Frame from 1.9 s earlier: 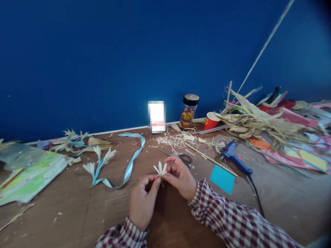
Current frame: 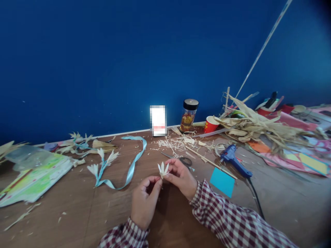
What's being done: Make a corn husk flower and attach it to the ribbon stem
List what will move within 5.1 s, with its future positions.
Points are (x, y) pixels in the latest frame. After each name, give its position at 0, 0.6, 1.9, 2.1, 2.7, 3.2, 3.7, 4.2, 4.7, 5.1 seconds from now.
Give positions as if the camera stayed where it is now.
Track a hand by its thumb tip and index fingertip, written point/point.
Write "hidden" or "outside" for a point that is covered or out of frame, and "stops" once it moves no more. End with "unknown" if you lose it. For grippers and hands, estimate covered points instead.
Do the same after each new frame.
small corn husk flower: (163, 172) (161, 174) (166, 168) (164, 170) (160, 169) (156, 165) (155, 167) (161, 169) (160, 168) (164, 171)
left hand: (161, 181)/(161, 181) (160, 180)/(161, 179) (155, 179)/(152, 176) (164, 184)/(158, 178) (158, 179)/(152, 175) (156, 178)/(150, 174) (156, 178)/(150, 174) (160, 180)/(154, 175) (160, 180)/(153, 174) (163, 182)/(156, 176)
right hand: (164, 176)/(166, 165) (164, 175)/(167, 165) (168, 170)/(171, 161) (167, 172)/(169, 163) (166, 170)/(165, 167) (169, 171)/(169, 163) (169, 168)/(167, 164) (166, 171)/(167, 175) (167, 169)/(163, 170) (163, 175)/(162, 178)

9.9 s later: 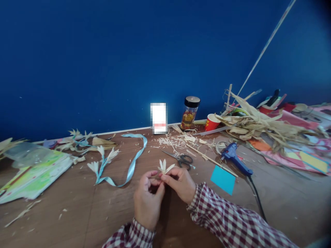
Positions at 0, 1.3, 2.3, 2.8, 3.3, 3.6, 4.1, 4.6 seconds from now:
small corn husk flower: (164, 170) (171, 163) (168, 166) (168, 166) (168, 166) (188, 146) (173, 163) (173, 162)
left hand: (164, 181)/(157, 172) (155, 174)/(154, 175) (152, 174)/(153, 176) (155, 177)/(155, 176) (157, 177)/(159, 177) (149, 171)/(151, 168) (153, 173)/(153, 172) (157, 174)/(157, 169)
right hand: (162, 176)/(160, 179) (171, 166)/(168, 170) (167, 171)/(166, 174) (167, 171)/(165, 174) (167, 171)/(163, 171) (185, 154)/(182, 154) (172, 166)/(169, 169) (171, 167)/(168, 169)

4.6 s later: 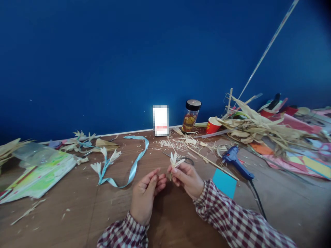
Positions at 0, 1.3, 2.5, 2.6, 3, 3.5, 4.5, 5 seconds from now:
small corn husk flower: (174, 164) (172, 166) (172, 166) (172, 166) (172, 166) (172, 166) (173, 165) (169, 173)
left hand: (159, 176)/(159, 170) (159, 179)/(158, 181) (158, 181)/(155, 182) (157, 179)/(155, 183) (157, 181)/(154, 182) (157, 182)/(155, 182) (155, 178)/(154, 165) (165, 183)/(169, 174)
right hand: (173, 169)/(169, 171) (171, 171)/(167, 172) (171, 171)/(168, 172) (171, 171)/(167, 172) (171, 171)/(168, 172) (171, 171)/(168, 172) (171, 171)/(168, 172) (167, 178)/(167, 182)

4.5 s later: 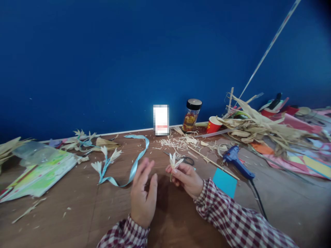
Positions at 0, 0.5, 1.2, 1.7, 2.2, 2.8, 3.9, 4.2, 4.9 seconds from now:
small corn husk flower: (173, 165) (169, 172) (167, 178) (156, 172) (139, 163) (163, 173) (170, 172) (166, 178) (165, 178)
left hand: (156, 177)/(155, 164) (165, 182)/(169, 173) (169, 187)/(170, 185) (162, 180)/(161, 182) (148, 171)/(147, 170) (163, 181)/(165, 179) (164, 186)/(160, 176) (163, 185)/(164, 182) (164, 186)/(166, 183)
right hand: (172, 170)/(168, 171) (168, 177)/(167, 181) (169, 182)/(171, 193) (166, 183)/(168, 197) (213, 150)/(220, 162) (169, 184)/(165, 180) (172, 178)/(169, 180) (170, 184)/(167, 185) (170, 184)/(166, 185)

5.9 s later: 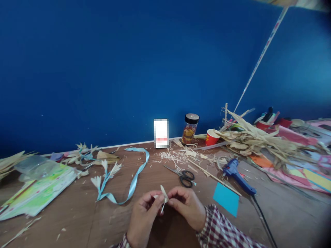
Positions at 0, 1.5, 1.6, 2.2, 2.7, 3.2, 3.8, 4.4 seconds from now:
small corn husk flower: (164, 196) (164, 197) (164, 197) (164, 195) (173, 191) (168, 197) (166, 201) (187, 187)
left hand: (162, 195)/(164, 195) (162, 193)/(164, 197) (162, 193)/(165, 196) (160, 196)/(159, 194) (154, 224)/(153, 226) (169, 216)/(171, 219) (169, 217)/(172, 222) (164, 219)/(159, 222)
right hand: (168, 200)/(166, 201) (168, 201)/(166, 205) (167, 202)/(166, 205) (167, 202)/(166, 201) (173, 196)/(174, 195) (167, 207)/(170, 205) (167, 216)/(165, 214) (189, 195)/(187, 195)

